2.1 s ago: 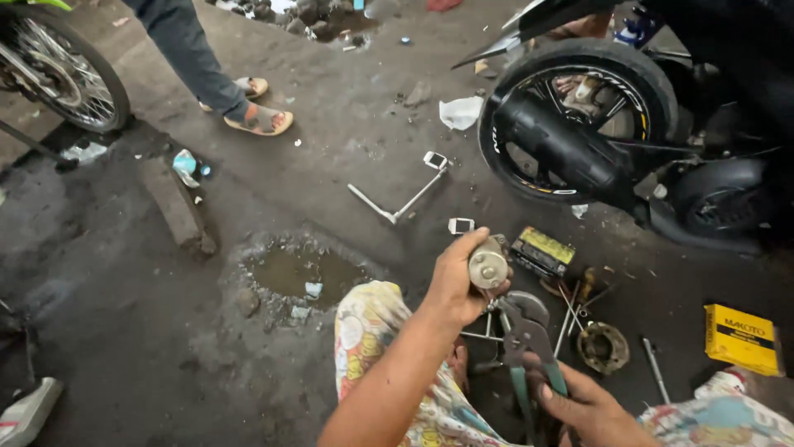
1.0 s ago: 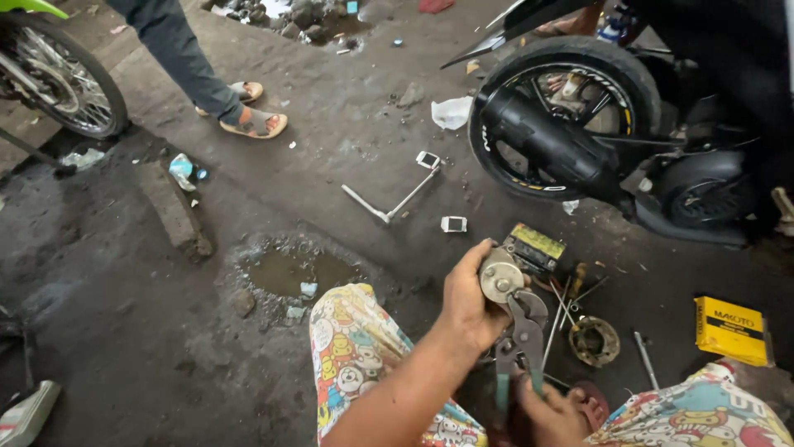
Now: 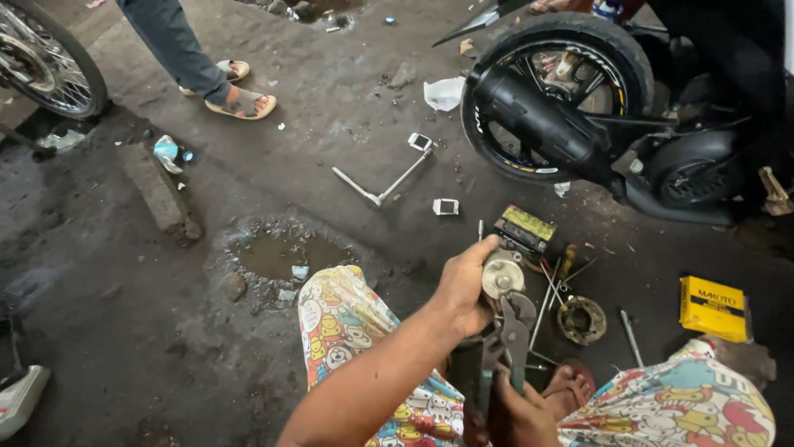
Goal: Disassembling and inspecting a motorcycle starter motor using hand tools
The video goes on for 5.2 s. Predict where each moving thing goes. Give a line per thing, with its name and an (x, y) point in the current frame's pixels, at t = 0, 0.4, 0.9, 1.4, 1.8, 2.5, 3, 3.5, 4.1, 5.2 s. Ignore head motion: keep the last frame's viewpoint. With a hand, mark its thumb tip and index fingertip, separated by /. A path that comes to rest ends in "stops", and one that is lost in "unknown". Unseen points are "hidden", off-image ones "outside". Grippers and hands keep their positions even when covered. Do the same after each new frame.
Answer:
silver cylindrical starter motor: (502, 276) (490, 281) (475, 268) (460, 267) (478, 271) (496, 272) (501, 275) (512, 272) (511, 277) (509, 287)
green-handled slip-joint pliers: (507, 348) (565, 357) (538, 357) (542, 359) (525, 356) (523, 340) (550, 351) (505, 345) (543, 347) (523, 352)
left hand: (495, 234)/(501, 251) (502, 257)/(487, 242) (470, 250)/(469, 233) (456, 252)/(469, 237) (491, 251)/(494, 219) (499, 244)/(494, 239) (504, 258)/(502, 231) (515, 244)/(508, 246) (521, 252)/(517, 246) (519, 264)/(516, 262)
right hand: (504, 401)/(500, 371) (580, 377)/(559, 351) (551, 373)/(530, 353) (557, 376)/(538, 357) (539, 378)/(514, 358) (522, 378)/(517, 357) (562, 365)/(541, 366) (495, 359)/(483, 367) (555, 374)/(543, 371) (532, 380)/(530, 374)

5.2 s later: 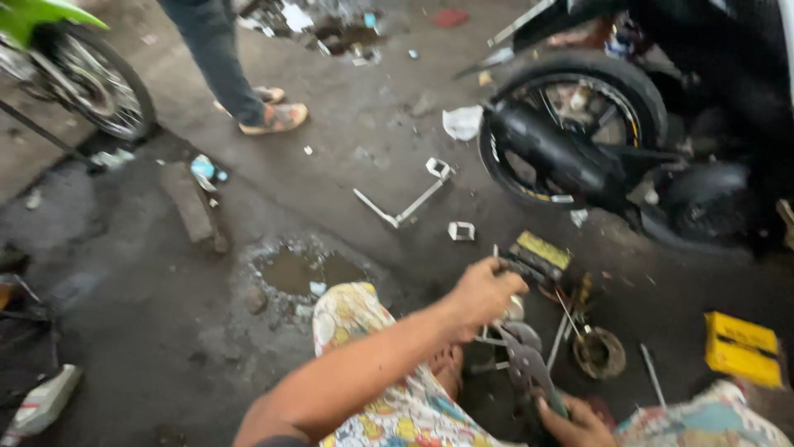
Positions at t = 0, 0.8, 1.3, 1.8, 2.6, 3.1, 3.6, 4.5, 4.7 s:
silver cylindrical starter motor: (512, 305) (527, 275) (493, 281) (496, 292) (460, 232) (487, 246) (492, 236) (487, 244) (478, 245)
green-handled slip-joint pliers: (531, 376) (539, 368) (546, 362) (549, 365) (495, 356) (488, 372) stops
small thin silver wrench: (569, 315) (569, 315) (569, 315) (569, 315) (569, 315) (569, 315) (579, 304) (547, 268) (546, 270)
left hand: (523, 283)/(520, 281) (525, 291)/(506, 247) (513, 258)/(499, 248) (522, 281)/(512, 266) (486, 238)/(460, 213) (501, 254)/(488, 239) (508, 245)/(492, 231) (501, 256)/(488, 243) (492, 257)/(481, 242)

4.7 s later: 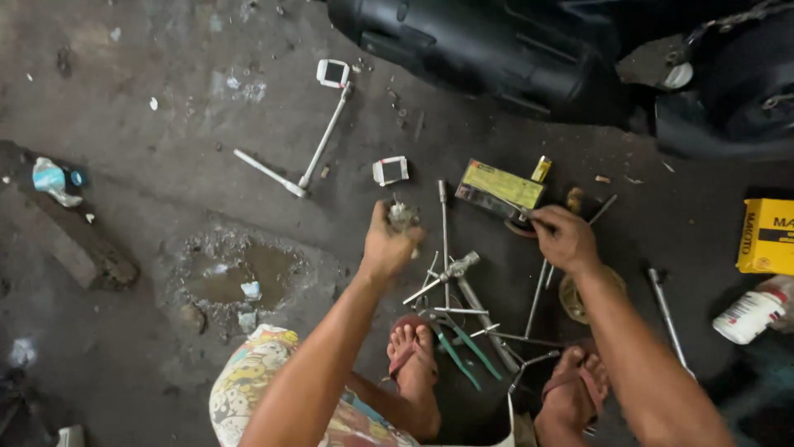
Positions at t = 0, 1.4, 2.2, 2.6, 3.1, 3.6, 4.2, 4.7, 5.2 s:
silver cylindrical starter motor: (399, 217) (447, 179) (454, 179) (456, 180) (453, 178) (455, 179) (429, 202) (432, 200) (429, 193)
small thin silver wrench: (509, 205) (501, 195) stops
left hand: (420, 234)/(404, 206) (463, 192)/(445, 161) (465, 195)/(448, 164) (465, 195)/(449, 165) (459, 195)/(447, 166) (461, 191)/(451, 164) (446, 211)/(424, 189) (447, 208)/(426, 184) (448, 203)/(422, 180)

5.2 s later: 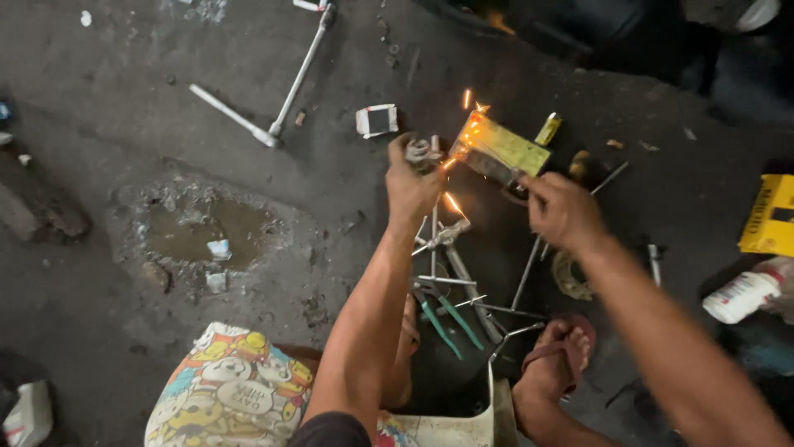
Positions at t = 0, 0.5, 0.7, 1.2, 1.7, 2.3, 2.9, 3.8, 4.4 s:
silver cylindrical starter motor: (419, 155) (435, 140) (439, 138) (446, 142) (451, 138) (445, 140) (444, 110) (356, 169) (257, 227)
black battery with yellow label: (500, 151) (500, 151) (495, 167) (499, 161) (500, 153) (496, 157) (496, 129) (502, 207) (502, 207)
small thin silver wrench: (494, 163) (490, 173) (483, 186) (495, 187) (492, 181) (489, 175) (485, 141) (575, 156) (593, 313)
left hand: (441, 169)/(412, 139) (455, 158)/(435, 122) (456, 164)/(443, 123) (461, 165)/(444, 124) (456, 165)/(440, 128) (441, 171)/(434, 126) (439, 142)/(429, 98) (363, 207)/(340, 147) (263, 236)/(264, 191)
right hand: (531, 202)/(518, 187) (524, 201)/(517, 193) (518, 215)/(508, 207) (512, 209)/(513, 197) (507, 199)/(510, 191) (506, 198)/(510, 197) (504, 176)/(504, 171) (583, 178)/(593, 151) (545, 319)/(543, 320)

